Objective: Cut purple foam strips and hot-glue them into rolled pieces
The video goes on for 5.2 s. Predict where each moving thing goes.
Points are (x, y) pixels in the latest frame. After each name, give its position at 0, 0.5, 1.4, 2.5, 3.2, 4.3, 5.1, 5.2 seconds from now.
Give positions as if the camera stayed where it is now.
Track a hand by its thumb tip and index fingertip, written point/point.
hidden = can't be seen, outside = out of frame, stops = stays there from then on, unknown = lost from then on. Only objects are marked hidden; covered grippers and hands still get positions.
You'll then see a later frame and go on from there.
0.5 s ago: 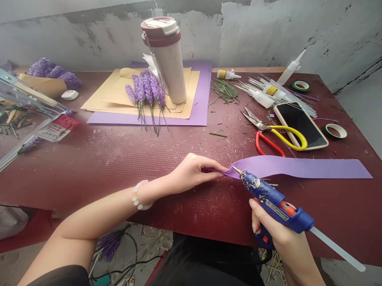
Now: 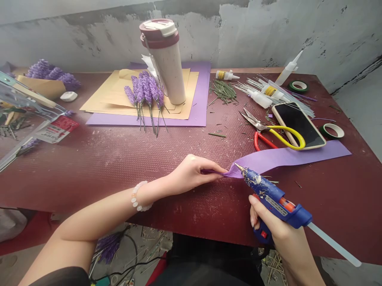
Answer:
blue hot glue gun: (276, 202) (294, 203) (262, 184) (264, 172) (261, 177) (262, 185) (267, 187) (267, 187)
long purple foam strip: (281, 157) (278, 159) (301, 186) (303, 182) (292, 174) stops
left hand: (221, 177)/(228, 175) (215, 167)/(218, 168) (222, 176)/(228, 174) (219, 173)/(214, 178) (221, 179)/(219, 179) (225, 175)/(222, 175) (228, 178)/(233, 161) (226, 176)/(232, 161)
right hand: (246, 196)/(255, 224) (262, 196)/(257, 202) (239, 183)/(239, 175) (241, 174)/(247, 178) (240, 176)/(248, 184) (240, 181)/(243, 185) (244, 177)/(246, 185) (243, 177)/(245, 185)

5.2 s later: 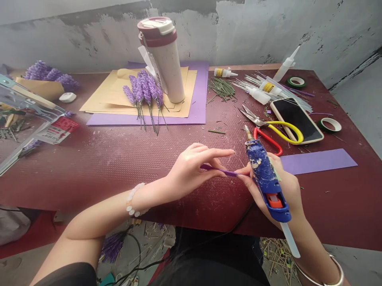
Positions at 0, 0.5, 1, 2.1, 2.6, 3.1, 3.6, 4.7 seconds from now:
blue hot glue gun: (266, 179) (269, 173) (270, 172) (257, 184) (276, 179) (273, 179) (273, 179) (275, 185)
long purple foam strip: (289, 164) (293, 166) (294, 170) (292, 175) (300, 173) (298, 173) stops
left hand: (227, 171)/(232, 155) (225, 163)/(231, 140) (228, 166)/(236, 156) (235, 179)/(237, 162) (223, 175)/(226, 146) (222, 168)/(218, 169) (220, 166)/(220, 168) (201, 133)/(199, 139)
right hand: (244, 170)/(245, 178) (245, 169)/(243, 166) (243, 169)/(245, 168) (246, 178)/(244, 182) (250, 175)/(256, 181) (249, 175)/(253, 178) (250, 174)/(252, 178) (250, 178)/(252, 182)

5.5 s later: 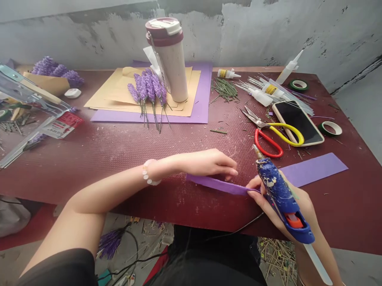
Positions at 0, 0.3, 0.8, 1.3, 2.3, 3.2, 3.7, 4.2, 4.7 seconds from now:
blue hot glue gun: (282, 199) (284, 195) (285, 194) (287, 193) (284, 192) stops
left hand: (238, 175)/(224, 182) (224, 151)/(223, 143) (237, 121)/(230, 128) (213, 112)/(215, 118) (211, 124)/(207, 129) (207, 128)/(219, 106) (212, 136)/(222, 116) (223, 126)/(221, 131) (219, 124)/(214, 137)

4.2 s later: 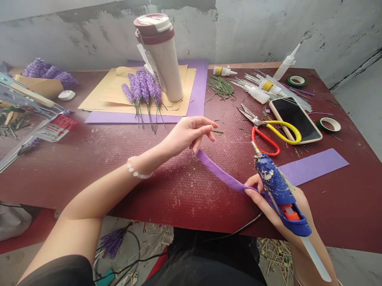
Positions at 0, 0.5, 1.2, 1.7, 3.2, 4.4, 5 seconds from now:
left hand: (217, 125)/(216, 131) (212, 124)/(208, 137) (240, 144)/(234, 153) (202, 105)/(201, 110) (224, 116)/(220, 130) (230, 113)/(232, 146) (216, 134)/(208, 137)

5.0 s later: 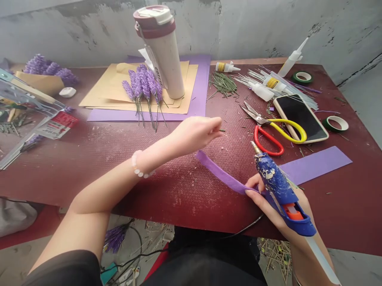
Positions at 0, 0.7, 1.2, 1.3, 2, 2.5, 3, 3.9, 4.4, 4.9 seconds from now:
blue hot glue gun: (282, 193) (276, 195) (278, 195) (278, 195) (266, 189) (267, 188) (268, 187) (307, 191) (281, 190) (273, 196)
long purple foam strip: (289, 172) (287, 180) (289, 179) (288, 179) (283, 177) (283, 176) (283, 176) (264, 182) (248, 174) (275, 172)
left hand: (218, 133)/(210, 135) (222, 133)/(202, 141) (223, 144)/(231, 139) (225, 143)/(231, 141) (235, 155)/(226, 158) (217, 150)/(232, 129) (223, 137)/(232, 131) (224, 174)/(225, 175) (211, 166)/(211, 159) (214, 155)/(221, 157)
right hand: (247, 186)/(256, 195) (245, 192)/(249, 196) (245, 192)/(251, 197) (246, 192)/(252, 197) (239, 187)/(244, 194) (240, 186)/(244, 191) (242, 186)/(247, 191) (266, 181)/(275, 180) (252, 190)/(255, 187) (244, 194)/(244, 211)

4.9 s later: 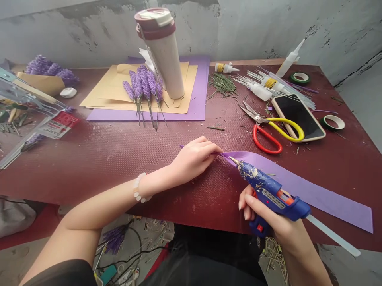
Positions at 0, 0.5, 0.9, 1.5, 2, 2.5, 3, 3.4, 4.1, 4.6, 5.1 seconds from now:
blue hot glue gun: (272, 192) (266, 187) (262, 187) (263, 189) (263, 188) (266, 188) (267, 189) (269, 193) (261, 196) (259, 193) (262, 193)
long purple foam strip: (273, 169) (271, 168) (270, 166) (268, 164) (267, 162) stops
left hand: (214, 153)/(220, 155) (220, 158)/(221, 158) (220, 158)/(223, 156) (221, 156)/(222, 156) (221, 155)/(222, 156) (222, 156)/(222, 156) (222, 159)/(220, 158) (220, 162)/(215, 163) (223, 165)/(223, 161) stops
right hand: (242, 191)/(243, 207) (239, 187)/(239, 205) (236, 188)/(238, 208) (232, 188)/(240, 208) (233, 187)/(246, 211) (236, 186)/(246, 213) (238, 186)/(249, 215) (242, 188)/(237, 197) (240, 192)/(239, 202) (238, 190)/(240, 207) (239, 191)/(246, 207)

